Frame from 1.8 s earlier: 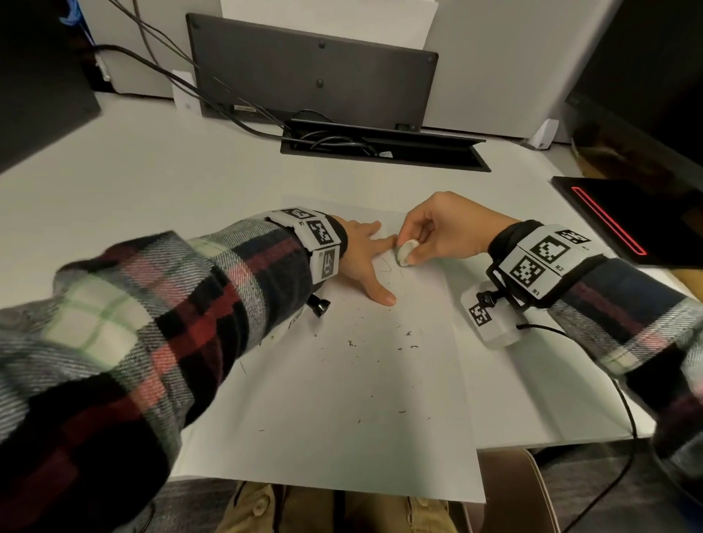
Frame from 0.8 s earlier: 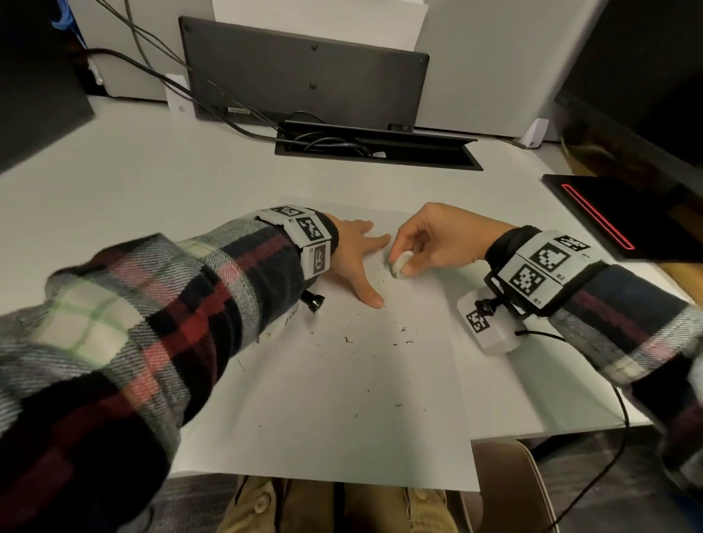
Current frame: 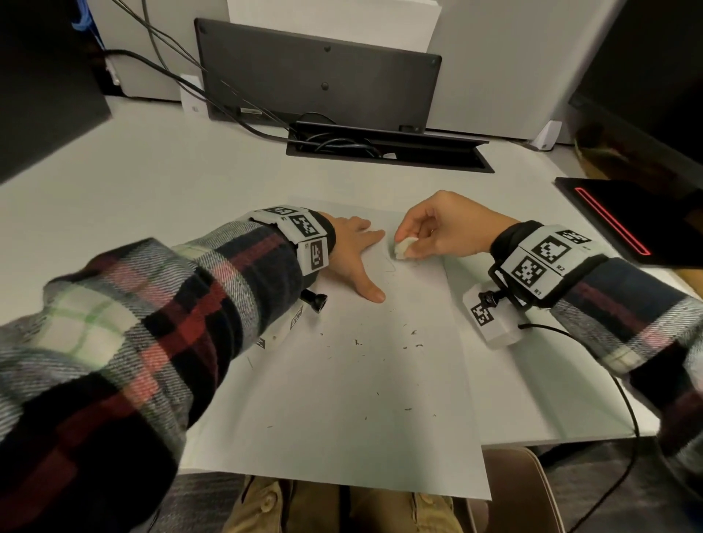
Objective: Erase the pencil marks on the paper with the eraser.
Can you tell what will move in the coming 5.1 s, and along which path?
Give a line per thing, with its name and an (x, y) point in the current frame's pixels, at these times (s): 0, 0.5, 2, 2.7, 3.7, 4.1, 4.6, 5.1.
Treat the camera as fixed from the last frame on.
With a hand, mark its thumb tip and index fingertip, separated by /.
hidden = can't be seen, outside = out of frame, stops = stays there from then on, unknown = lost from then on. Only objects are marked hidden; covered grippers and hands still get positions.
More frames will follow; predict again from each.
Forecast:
small white eraser: (404, 248) (392, 252) (399, 250) (386, 242) (392, 258) (382, 255) (389, 278) (385, 244)
left hand: (380, 300)/(382, 227) (380, 300)/(381, 227) (377, 303)/(381, 226) (383, 282)/(383, 221) (386, 286)/(381, 220) (384, 294)/(383, 224) (383, 296)/(380, 224) (377, 288)/(370, 217)
right hand: (401, 258)/(395, 248) (387, 260)/(381, 255) (396, 260)/(390, 257) (387, 249)/(382, 241) (391, 266)/(385, 262) (378, 263)/(376, 257) (384, 287)/(380, 280) (383, 250)/(378, 243)

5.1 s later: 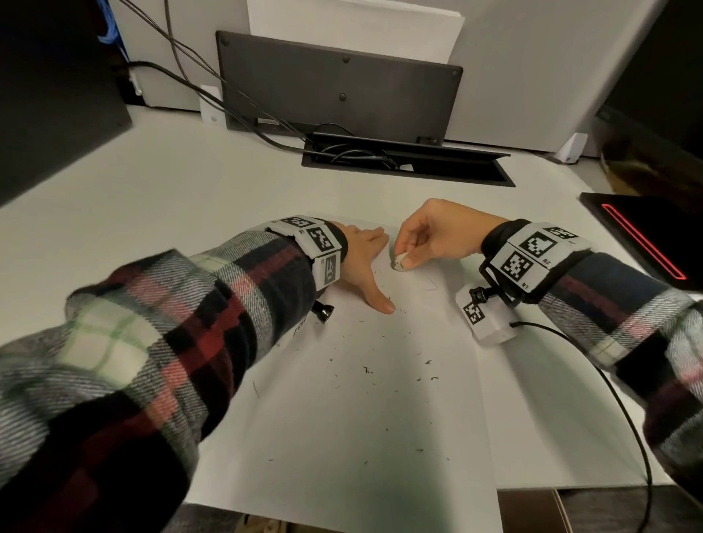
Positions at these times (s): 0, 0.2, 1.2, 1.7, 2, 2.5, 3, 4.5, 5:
small white eraser: (400, 262) (403, 283) (428, 268) (428, 268) (423, 257) (430, 266) (437, 280) (434, 270) (434, 291)
left hand: (391, 308)/(385, 232) (390, 309)/(387, 233) (404, 313)/(403, 240) (425, 311)/(410, 237) (425, 311)/(409, 234) (427, 310)/(411, 236) (426, 314)/(413, 237) (415, 307)/(397, 234) (423, 314)/(421, 245)
right hand: (398, 268)/(393, 260) (400, 284)/(393, 278) (427, 274)/(424, 266) (427, 272)/(419, 266) (420, 261)/(416, 257) (431, 271)/(422, 267) (435, 285)/(426, 283) (431, 275)/(429, 269) (432, 294)/(427, 290)

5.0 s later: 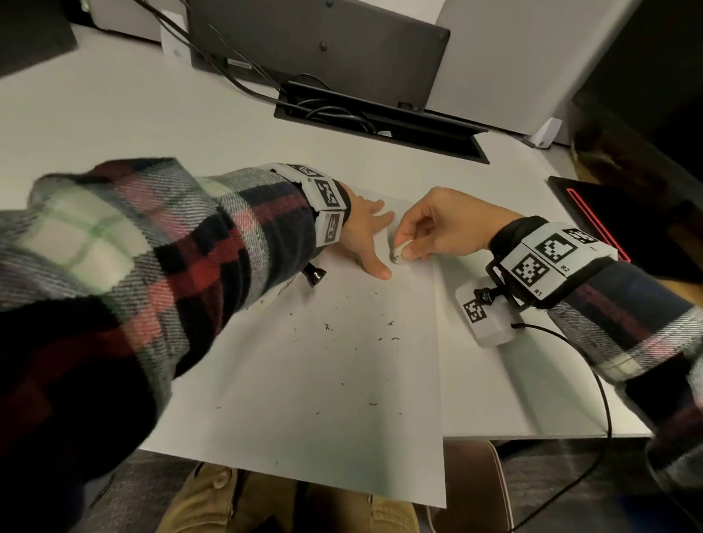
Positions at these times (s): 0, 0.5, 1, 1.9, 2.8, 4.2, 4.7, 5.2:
small white eraser: (400, 253) (393, 234) (402, 253) (406, 243) (392, 216) (376, 227) (386, 265) (404, 259)
left hand: (387, 275)/(391, 208) (388, 276)/(393, 209) (388, 277)/(388, 209) (387, 278)/(389, 207) (369, 261)/(375, 194) (361, 263)/(366, 191) stops
right hand: (397, 256)/(393, 251) (394, 241)/(389, 240) (400, 255)/(395, 251) (401, 246)/(403, 242) (390, 220)/(390, 213) (374, 231)/(372, 226) (380, 268)/(378, 264) (398, 265)/(397, 258)

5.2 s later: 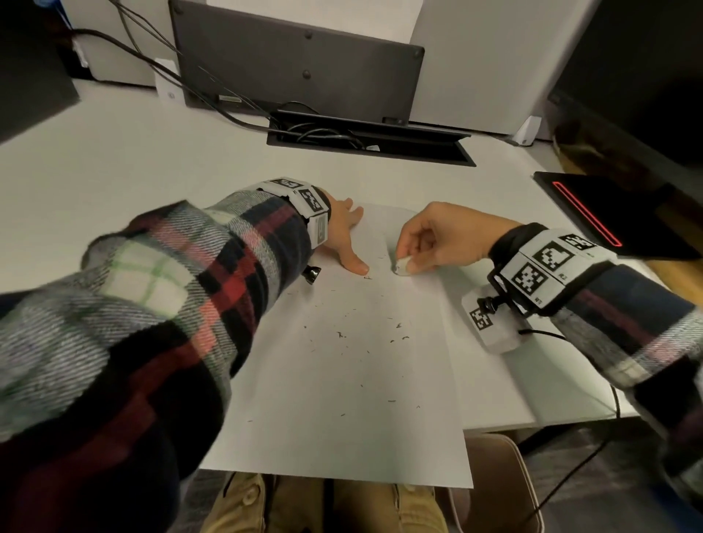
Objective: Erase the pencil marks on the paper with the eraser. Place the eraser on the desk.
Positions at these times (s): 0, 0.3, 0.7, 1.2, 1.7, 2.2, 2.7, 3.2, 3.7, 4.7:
small white eraser: (403, 266) (415, 240) (393, 237) (383, 233) (384, 231) (384, 235) (388, 240) (382, 246) (381, 231) (385, 230)
white sheet of paper with pencil marks: (337, 320) (344, 314) (348, 309) (363, 306) stops
left hand: (364, 269)/(358, 204) (362, 255)/(348, 197) (328, 278)/(342, 220) (383, 237)/(380, 227) (381, 230)/(381, 224) (381, 238)/(383, 230) (379, 242)/(386, 232) (367, 235)/(377, 240) (374, 233)/(369, 233) (373, 228)/(378, 219)
right hand: (398, 272)/(397, 266) (409, 244)/(412, 239) (391, 238)/(395, 234) (385, 234)/(382, 230) (386, 232)/(383, 226) (385, 234)/(381, 230) (388, 239)/(386, 235) (386, 244)/(381, 239) (382, 242)/(382, 229) (381, 249)/(385, 223)

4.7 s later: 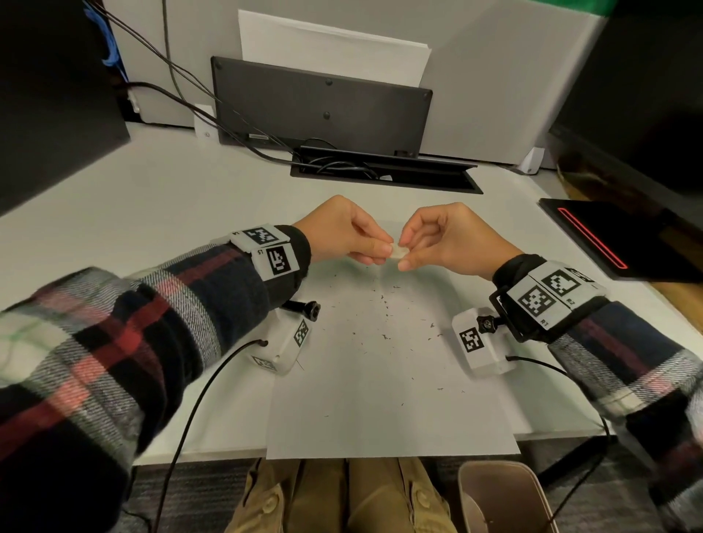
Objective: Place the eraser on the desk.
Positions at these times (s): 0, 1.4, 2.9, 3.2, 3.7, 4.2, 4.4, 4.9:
small white eraser: (399, 252) (400, 255) (398, 255) (399, 248) (387, 235) (392, 236) (391, 243) (394, 243)
left hand: (388, 250)/(392, 242) (383, 255)/(391, 250) (386, 250)/(387, 250) (375, 259)/(382, 250) (384, 242)/(383, 236) (388, 245)/(386, 229) (380, 242)/(388, 229) (386, 251)/(386, 235)
right hand: (395, 268)/(399, 245) (401, 272)/(409, 255) (398, 272)/(404, 257) (399, 266)/(407, 249) (395, 233)/(392, 234) (395, 246)/(397, 232) (396, 253)/(400, 239) (402, 236)/(403, 238)

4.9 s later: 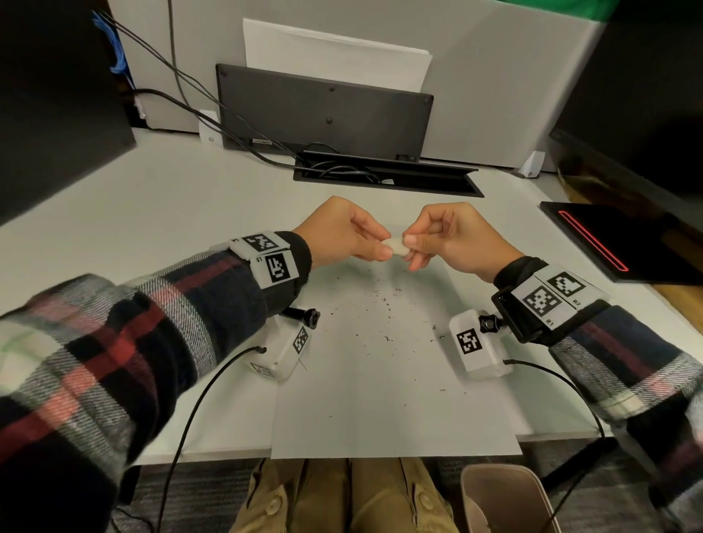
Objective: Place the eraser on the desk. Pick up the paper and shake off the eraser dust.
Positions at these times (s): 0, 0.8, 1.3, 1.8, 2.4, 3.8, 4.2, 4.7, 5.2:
small white eraser: (397, 246) (400, 240) (391, 233) (390, 231) (387, 236) hidden hidden (244, 214) (244, 214)
left hand: (388, 254)/(388, 239) (393, 238)/(388, 237) (383, 232)/(381, 222) (384, 229)/(381, 226) (382, 231)/(378, 221) (275, 230)/(279, 224) (263, 226)/(262, 217) (318, 277)/(291, 238) (319, 281)/(296, 244)
right hand: (404, 239)/(405, 242) (403, 241)/(397, 235) (401, 237)/(394, 227) (388, 237)/(388, 237) (388, 242)/(390, 234) (386, 256)/(374, 255) (385, 257)/(374, 253) (427, 278)/(430, 244) (429, 284)/(426, 264)

